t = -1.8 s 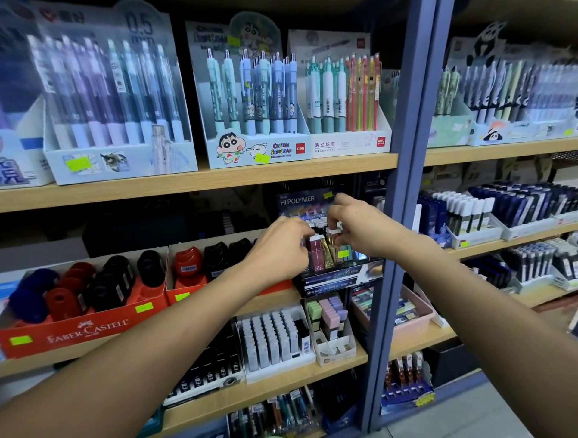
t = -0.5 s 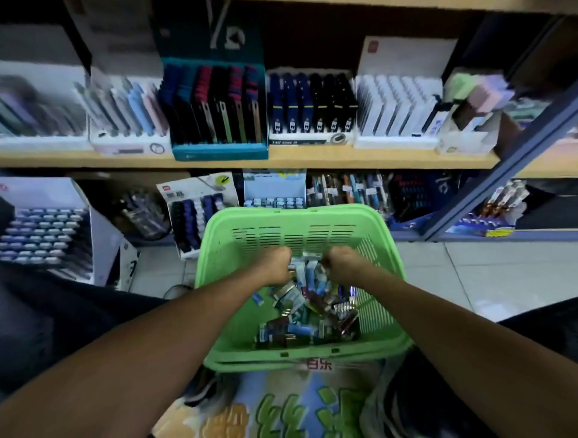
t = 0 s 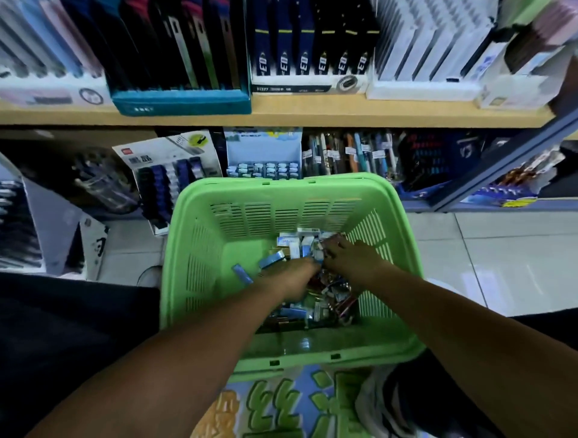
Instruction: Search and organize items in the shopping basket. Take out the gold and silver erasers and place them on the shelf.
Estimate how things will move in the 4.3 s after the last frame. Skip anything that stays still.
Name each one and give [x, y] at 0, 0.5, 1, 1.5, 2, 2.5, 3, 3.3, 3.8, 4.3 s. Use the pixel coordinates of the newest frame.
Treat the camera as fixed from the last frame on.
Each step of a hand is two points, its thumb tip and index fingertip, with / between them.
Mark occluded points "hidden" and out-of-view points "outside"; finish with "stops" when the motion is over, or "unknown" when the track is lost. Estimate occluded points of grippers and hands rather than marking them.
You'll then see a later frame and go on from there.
gold case with white cap: hidden hidden hidden hidden hidden [307, 220] [348, 173] [485, 70] hidden hidden
dark silver case with white cap: hidden hidden hidden hidden hidden [304, 252] [326, 212] [431, 133] hidden hidden
blue case with white cap: hidden hidden hidden hidden hidden hidden [326, 179] [437, 72] hidden hidden
left hand: [298, 287]/[317, 272] [303, 289]/[313, 277] [306, 284]/[297, 286] [299, 259]/[302, 260] [308, 233]/[316, 243] [307, 234]/[313, 242] [344, 201]/[340, 204] [468, 106]/[468, 102] unknown
right hand: [346, 276]/[326, 260] [338, 277]/[322, 260] [340, 298]/[324, 281] [314, 265]/[323, 266] [307, 263]/[301, 249] [308, 232]/[307, 230] [365, 192]/[353, 172] [514, 83]/[516, 58] unknown

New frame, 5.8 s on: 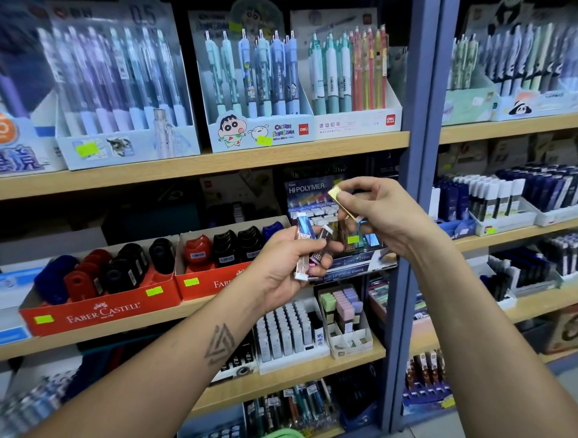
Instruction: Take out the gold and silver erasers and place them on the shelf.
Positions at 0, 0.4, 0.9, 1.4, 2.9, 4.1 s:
gold case with white cap: [343, 203] [338, 216] [340, 216] [336, 227] hidden hidden
dark silver case with white cap: [321, 244] [319, 246] [312, 245] [320, 247] [338, 200] hidden
copper case with white cap: hidden hidden hidden hidden [291, 254] [329, 240]
blue case with white cap: [304, 228] [302, 230] [294, 230] [300, 231] [281, 233] [313, 233]
pink case with white cap: hidden hidden hidden [311, 276] [285, 276] [311, 276]
left hand: [325, 247]/[330, 235] [322, 247]/[326, 235] [315, 245]/[314, 236] [325, 244]/[326, 235] [298, 234]/[308, 241] [329, 239]/[336, 236]
right hand: [337, 196]/[337, 198] [352, 210]/[348, 203] [352, 203]/[345, 196] [339, 213]/[332, 211] [346, 194]/[349, 187] [329, 233]/[329, 223]

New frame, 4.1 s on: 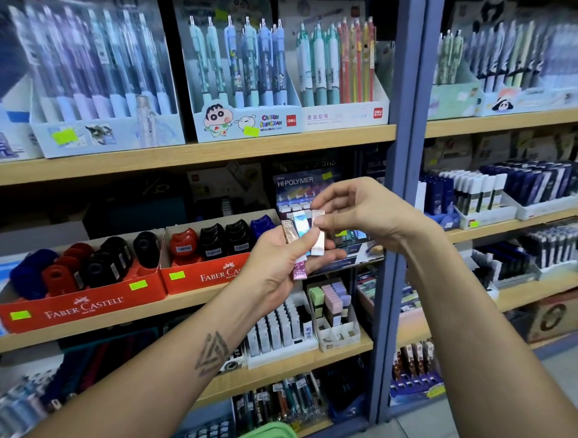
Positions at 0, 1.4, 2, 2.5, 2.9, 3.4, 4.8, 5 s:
copper case with white cap: [318, 232] [339, 200] [341, 210] hidden hidden hidden hidden hidden
blue case with white cap: [302, 225] [309, 211] [311, 225] [323, 221] [362, 196] [359, 208] [357, 221] [357, 221]
rose-gold case with white cap: [291, 234] hidden [299, 232] [311, 241] [316, 252] [332, 247] [348, 196] [344, 200]
pink case with white cap: [300, 267] [300, 227] [299, 260] [306, 267] [309, 267] [321, 268] [324, 278] [323, 270]
left hand: [318, 230]/[324, 228] [322, 215]/[325, 219] [314, 223]/[321, 224] [328, 236]/[334, 232] [327, 240]/[331, 238] [337, 239]/[345, 236] [335, 269]/[342, 252] [334, 269]/[343, 255]
right hand: [318, 225]/[317, 215] [354, 191]/[349, 185] [346, 195]/[341, 191] [324, 205]/[323, 211] [370, 184]/[368, 179] [361, 196]/[352, 194] [354, 195]/[343, 190] [347, 196]/[350, 188]

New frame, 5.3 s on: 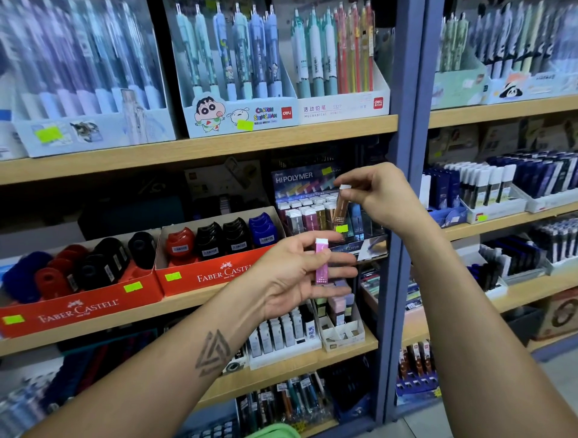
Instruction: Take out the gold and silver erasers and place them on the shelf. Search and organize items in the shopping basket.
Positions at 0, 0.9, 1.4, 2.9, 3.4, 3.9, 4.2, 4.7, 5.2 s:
pink case with white cap: [322, 261] [310, 225] [319, 181] [289, 200] [286, 202] hidden hidden hidden hidden
left hand: [332, 258]/[342, 243] [312, 240]/[318, 233] [266, 231]/[292, 201] [259, 228]/[271, 201] [259, 229]/[284, 213] [258, 226]/[281, 215] [222, 224]/[231, 221] outside outside
right hand: [342, 191]/[334, 182] [314, 193]/[313, 191] [332, 174]/[331, 170] [294, 195]/[292, 185] [289, 199]/[289, 193] [295, 191]/[277, 197] [243, 211]/[230, 207] [177, 435]/outside outside

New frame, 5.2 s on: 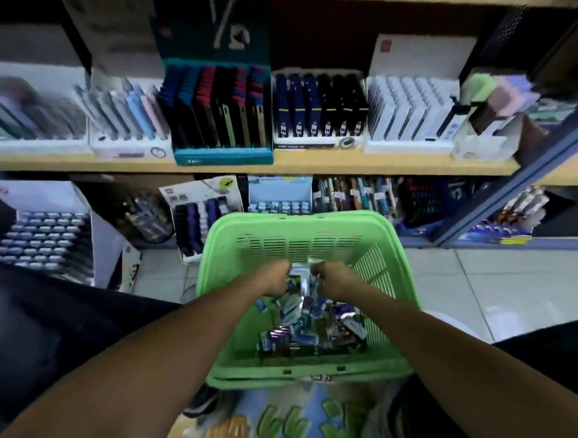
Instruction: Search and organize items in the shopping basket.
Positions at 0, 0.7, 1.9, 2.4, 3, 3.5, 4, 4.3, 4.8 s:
bunch of pink, green and silver cases: hidden hidden [297, 276] [289, 280] [298, 287] [303, 289] [294, 293] [295, 294] [296, 307]
left hand: [282, 285]/[286, 275] [304, 305]/[306, 293] [300, 285]/[305, 277] [302, 266]/[296, 275] [319, 270]/[311, 277] [318, 271]/[316, 277] [311, 276]/[302, 280] [310, 279]/[301, 284] [315, 298]/[303, 298]
right hand: [322, 287]/[314, 277] [326, 299]/[319, 283] [308, 280]/[311, 281] [343, 272]/[339, 272] [320, 272]/[328, 281] [316, 286]/[315, 285] [337, 316]/[336, 302] [338, 311]/[328, 296] [334, 312]/[328, 306]

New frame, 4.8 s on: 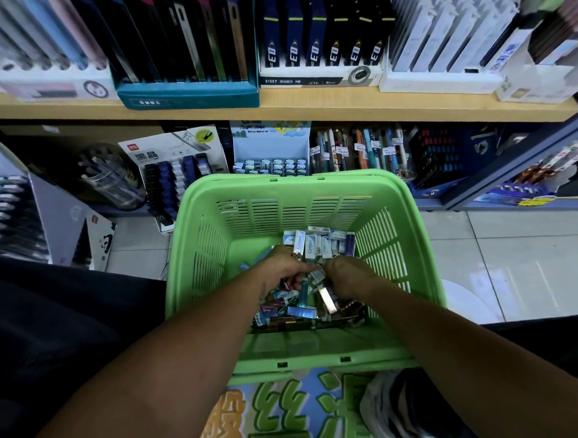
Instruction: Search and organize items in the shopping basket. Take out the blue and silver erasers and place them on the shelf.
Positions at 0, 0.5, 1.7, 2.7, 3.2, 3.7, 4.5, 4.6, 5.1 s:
purple case with white cap: hidden hidden hidden [330, 230] [486, 93] hidden hidden hidden hidden
bunch of pink, green and silver cases: [293, 279] hidden [294, 277] [301, 237] [412, 130] hidden hidden hidden hidden
left hand: [315, 269]/[300, 268] [292, 296]/[291, 285] [292, 290]/[288, 287] [306, 228]/[308, 237] [479, 66]/[449, 105] unknown
right hand: [335, 283]/[328, 276] [319, 307]/[322, 287] [302, 290]/[308, 284] [318, 244]/[321, 231] [442, 128]/[449, 105] unknown

